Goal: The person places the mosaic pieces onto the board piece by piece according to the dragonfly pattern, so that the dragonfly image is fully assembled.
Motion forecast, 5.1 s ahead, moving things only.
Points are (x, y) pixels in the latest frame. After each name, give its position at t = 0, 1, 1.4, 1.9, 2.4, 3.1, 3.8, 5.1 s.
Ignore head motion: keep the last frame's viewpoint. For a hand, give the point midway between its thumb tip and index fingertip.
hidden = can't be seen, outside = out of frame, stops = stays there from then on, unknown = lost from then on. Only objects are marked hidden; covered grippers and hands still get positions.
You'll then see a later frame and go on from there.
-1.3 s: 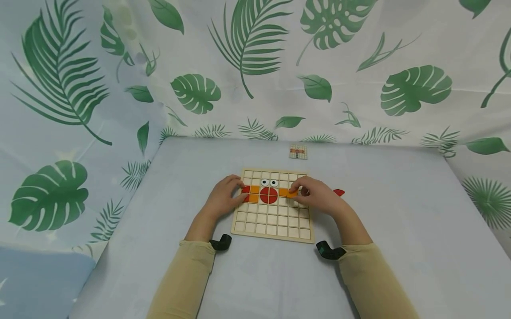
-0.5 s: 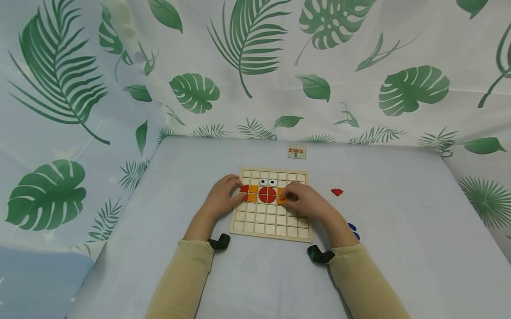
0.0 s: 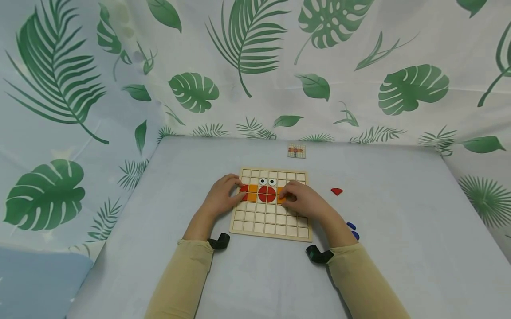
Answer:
red quarter-circle tile: (336, 191) (336, 191) (336, 191) (336, 190) (336, 190) (336, 189) (336, 188) (292, 197)
right hand: (289, 201) (291, 198) (307, 184) (337, 185) (342, 189) (342, 190) (341, 191) (298, 199)

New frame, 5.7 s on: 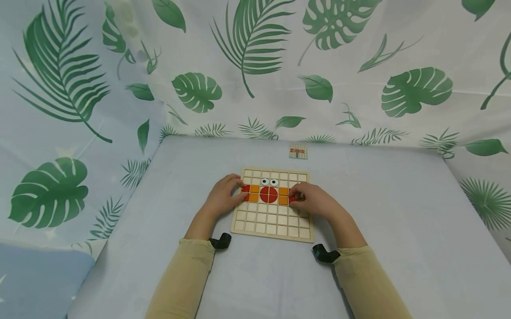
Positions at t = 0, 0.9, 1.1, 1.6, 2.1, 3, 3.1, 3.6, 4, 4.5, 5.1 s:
blue semicircle tile: (353, 228) (353, 228) (353, 228) (353, 228) (353, 228) (350, 224) (349, 223) (349, 223) (348, 217) (315, 201) (280, 199)
right hand: (298, 201) (331, 189) (351, 196) (359, 217) (357, 224) (356, 223) (356, 223) (356, 223) (355, 217) (323, 203) (288, 199)

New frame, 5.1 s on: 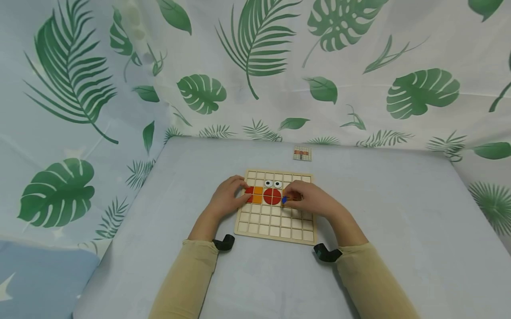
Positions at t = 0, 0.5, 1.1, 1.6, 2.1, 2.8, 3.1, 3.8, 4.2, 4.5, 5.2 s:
blue semicircle tile: (284, 200) (270, 204) (268, 208) stops
right hand: (292, 201) (279, 206) (276, 209) (276, 209) (277, 208) (297, 189) (327, 189) (364, 214) (364, 231) stops

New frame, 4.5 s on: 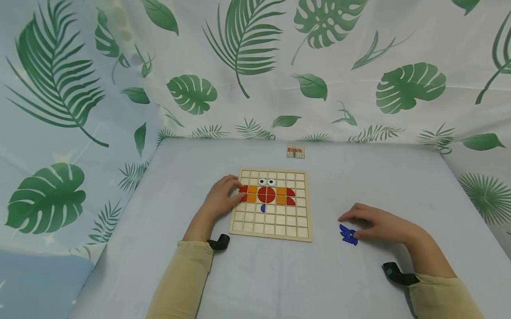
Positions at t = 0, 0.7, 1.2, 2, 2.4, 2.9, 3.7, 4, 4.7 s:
blue semicircle tile: (352, 232) (350, 224) (350, 223) (346, 214) (323, 201) (291, 197) (270, 203) (269, 205) (269, 208)
right hand: (353, 227) (356, 225) (355, 224) (352, 215) (329, 203) (298, 199) (278, 205) stops

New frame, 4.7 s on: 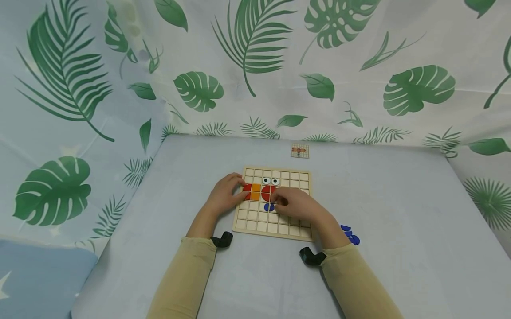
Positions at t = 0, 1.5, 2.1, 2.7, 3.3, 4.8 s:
right hand: (281, 204) (319, 189) (357, 209) (355, 224) (355, 227) (354, 219)

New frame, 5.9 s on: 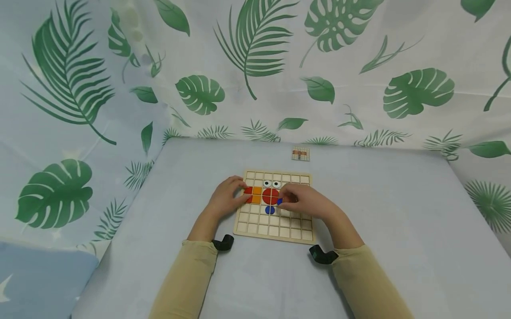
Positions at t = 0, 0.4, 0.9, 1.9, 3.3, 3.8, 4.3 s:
blue semicircle tile: (279, 202) (267, 211) (266, 216) stops
right hand: (288, 204) (276, 212) (274, 218) (274, 217) (350, 208) (365, 232) (363, 240)

